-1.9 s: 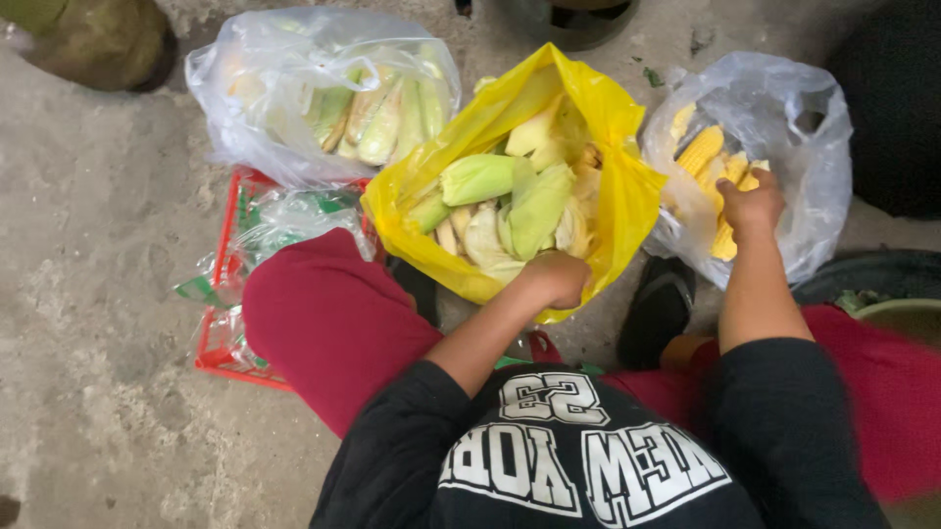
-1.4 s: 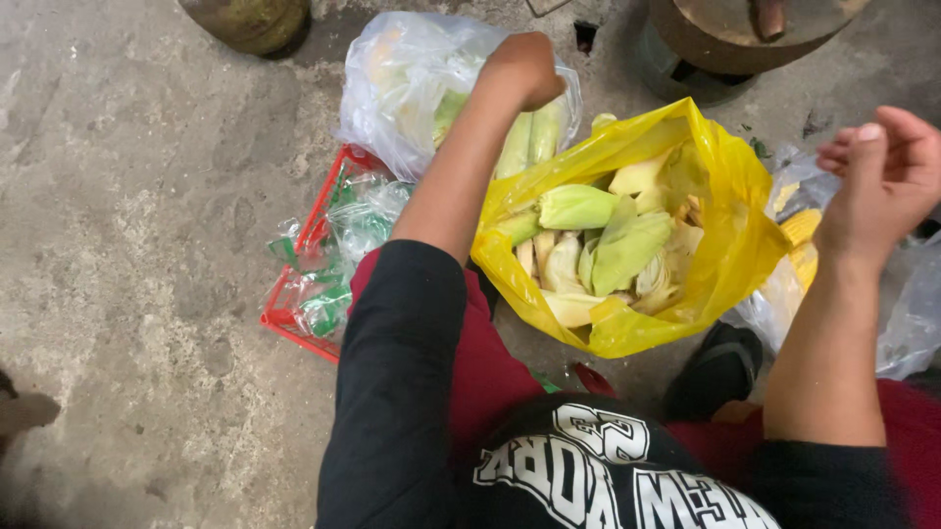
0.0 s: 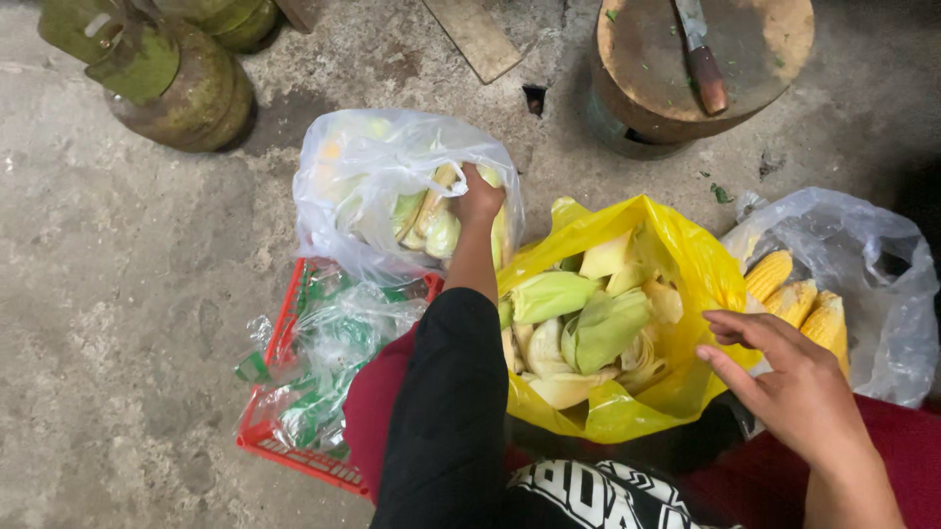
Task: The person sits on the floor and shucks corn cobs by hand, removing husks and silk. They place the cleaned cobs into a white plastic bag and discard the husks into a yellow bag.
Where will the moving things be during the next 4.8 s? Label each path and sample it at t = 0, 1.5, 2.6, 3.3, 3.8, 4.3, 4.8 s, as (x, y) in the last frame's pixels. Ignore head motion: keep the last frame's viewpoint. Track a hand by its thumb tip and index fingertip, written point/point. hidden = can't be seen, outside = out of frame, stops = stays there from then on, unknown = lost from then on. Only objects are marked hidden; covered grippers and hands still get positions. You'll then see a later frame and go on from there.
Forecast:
clear plastic wrap: (482, 206) (628, 356) (601, 326) (546, 324) (542, 325) (604, 327) (179, 360)
large ear of corn: (482, 217) (620, 360) (596, 328) (568, 346) (577, 343) (606, 335) (604, 308)
green-husked ear of corn: (493, 217) (642, 366) (625, 313) (578, 328) (573, 332) (575, 318) (577, 303)
pale-husked ear of corn: (472, 217) (631, 438) (581, 333) (564, 382) (561, 387) (577, 373) (552, 338)
left hand: (501, 187)/(469, 164) (640, 343)/(634, 290) (510, 268)/(531, 272) (512, 273)/(532, 289) (540, 274)/(560, 289) (455, 295)/(500, 319) (29, 465)/outside
right hand: (706, 354)/(715, 314) (641, 328)/(655, 293) (721, 302)/(692, 290) (621, 331)/(642, 310) (624, 317)/(693, 282) (592, 363)/(625, 311) (594, 342)/(630, 304)

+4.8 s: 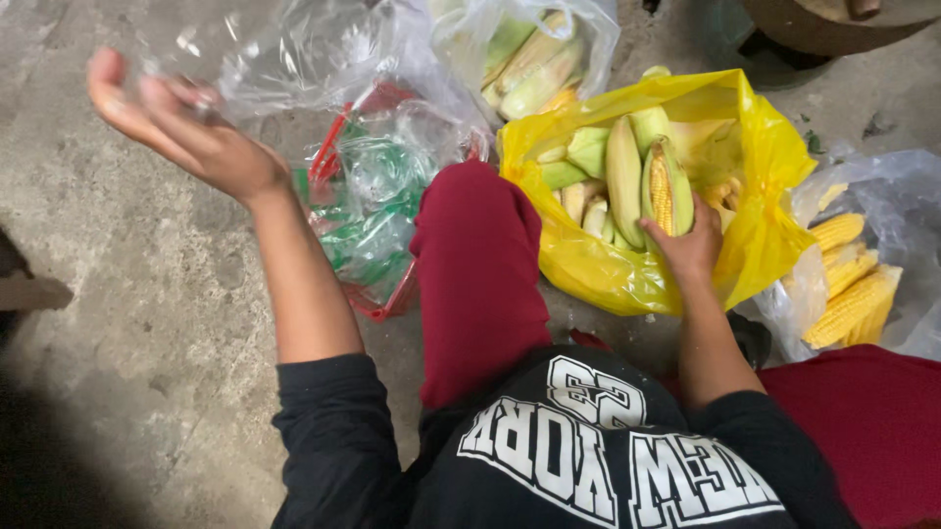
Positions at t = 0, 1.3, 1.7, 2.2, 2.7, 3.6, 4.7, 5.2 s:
clear plastic wrap: (287, 62) (381, 197) stops
large ear of corn: (665, 191) (718, 190) (727, 197) (680, 204) (696, 218) (722, 188) (736, 175) (697, 137)
bunch of green corn husk: hidden hidden hidden hidden hidden hidden (705, 232) (728, 226)
left hand: (156, 93)/(112, 64) (672, 214)/(665, 173) (671, 241)/(646, 231) (663, 214)/(673, 182) (674, 219)/(673, 195) (722, 146)/(710, 167) (741, 156)/(722, 95) (688, 57)/(674, 46)
right hand: (643, 223)/(693, 193) (704, 203)/(756, 169) (720, 197)/(767, 161) (699, 183)/(717, 165) (692, 180)/(723, 189) (779, 138)/(761, 151) (874, 132)/(819, 162) (844, 177)/(784, 205)

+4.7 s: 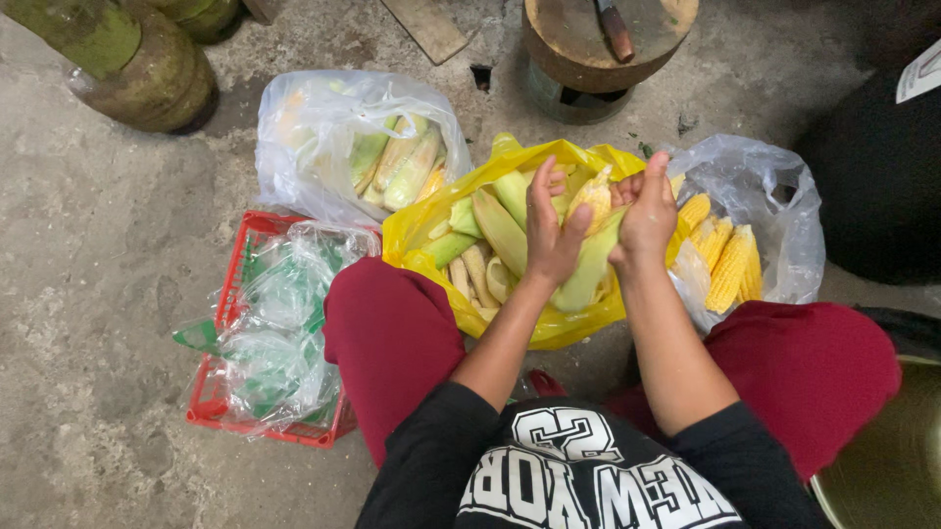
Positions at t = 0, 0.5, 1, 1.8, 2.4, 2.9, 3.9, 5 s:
large ear of corn: (588, 216) (546, 197) (418, 127) (564, 174) (553, 165) (493, 178) (516, 145) (597, 226)
bunch of green corn husk: (585, 267) (573, 307) (589, 244) (578, 245) (617, 234) (594, 240) (596, 237) hidden
left hand: (582, 204)/(552, 161) (522, 136)/(509, 129) (314, 34)/(310, 36) (596, 97)/(580, 48) (587, 133)/(536, 84) (492, 122)/(465, 92) (539, 110)/(503, 72) (559, 172)/(553, 195)
right hand: (667, 159)/(643, 189) (641, 210)/(618, 237) (726, 239)/(709, 257) (534, 235)/(566, 184) (541, 211)/(551, 190) (521, 248)/(525, 226) (561, 209)/(589, 183) (580, 260)/(581, 222)

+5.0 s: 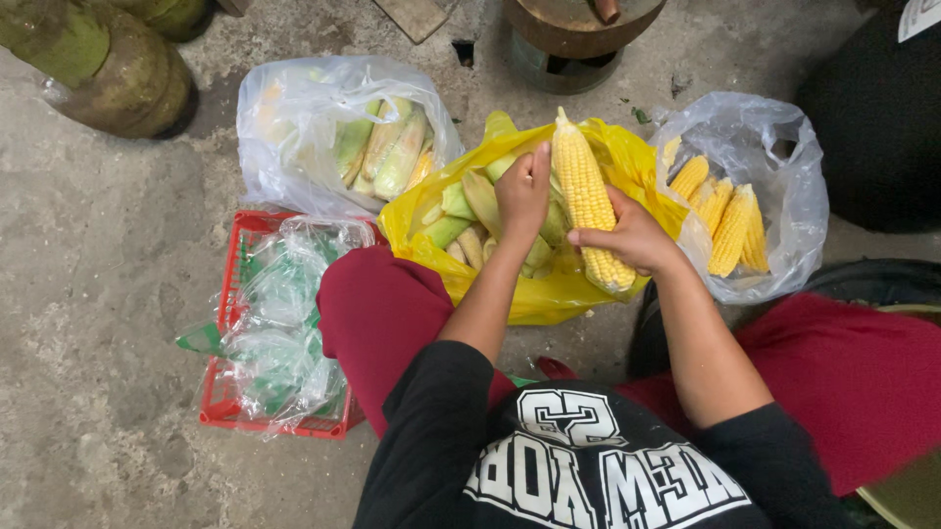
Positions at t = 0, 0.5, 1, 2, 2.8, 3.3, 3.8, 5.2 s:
large ear of corn: (588, 203) (613, 192) (611, 169) (626, 162) (635, 164) (638, 179) (660, 165) (624, 182)
left hand: (546, 149)/(542, 173) (584, 204)/(522, 150) (582, 169)/(566, 180) (597, 173)/(594, 176) (580, 182)/(576, 184) (548, 208)/(553, 178) (626, 200)/(623, 186) (570, 162)/(572, 159)
right hand: (573, 239)/(572, 199) (624, 185)/(601, 193) (632, 153)/(603, 161) (670, 143)/(610, 163) (650, 158)/(624, 149) (663, 146)/(626, 154) (672, 136)/(663, 133) (661, 147)/(623, 146)

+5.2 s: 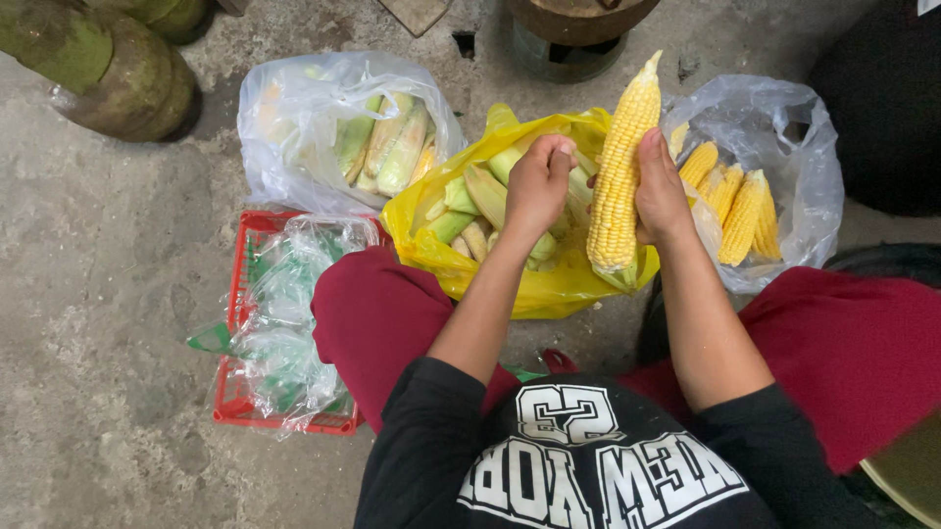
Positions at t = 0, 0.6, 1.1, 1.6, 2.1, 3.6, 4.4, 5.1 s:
large ear of corn: (625, 168) (626, 166) (605, 181) (620, 221) (767, 167) (737, 184) stops
green-husked ear of corn: (507, 166) (507, 166) (507, 166) (507, 166) (507, 166) (520, 175) (476, 194) (572, 165)
pale-husked ear of corn: (493, 200) (493, 200) (493, 200) (493, 200) (493, 200) (508, 237) (474, 232) (474, 232)
left hand: (570, 149)/(573, 145) (610, 167)/(609, 153) (600, 151)/(583, 126) (543, 122)/(562, 149) (496, 132)/(509, 143) (496, 206)/(435, 189) (468, 216)/(438, 176) (561, 203)/(545, 180)
right hand: (663, 131)/(624, 131) (662, 132)/(629, 126) (581, 193)/(600, 143) (606, 252)/(599, 161) (742, 166)/(758, 149) (539, 217)/(547, 160) (578, 220)/(561, 192) (637, 89)/(607, 103)

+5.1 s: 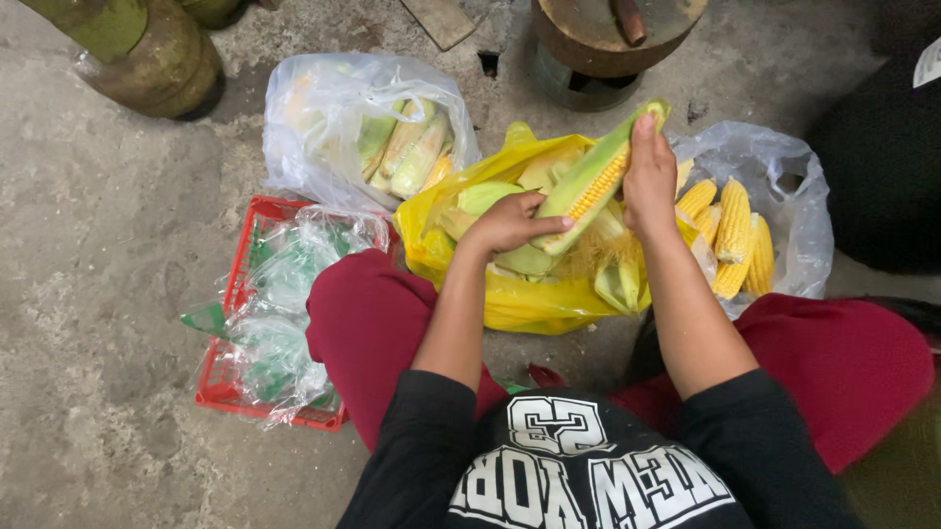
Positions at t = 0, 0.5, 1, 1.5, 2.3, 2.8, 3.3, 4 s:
green-husked ear of corn: (595, 179) (589, 196) (595, 212) (606, 218) (610, 186) (604, 185) (590, 163) (514, 139)
left hand: (573, 219)/(558, 196) (581, 169)/(585, 174) (581, 168)/(586, 184) (589, 175)/(609, 190) (563, 166)/(600, 175) (537, 167)/(586, 169) (582, 146)/(551, 123) (507, 76)/(487, 61)
right hand: (655, 118)/(625, 129) (632, 124)/(623, 157) (635, 128)/(608, 133) (643, 130)/(599, 137) (636, 132)/(645, 95) (645, 123)/(648, 125) (633, 165)/(628, 167) (542, 211)/(569, 162)

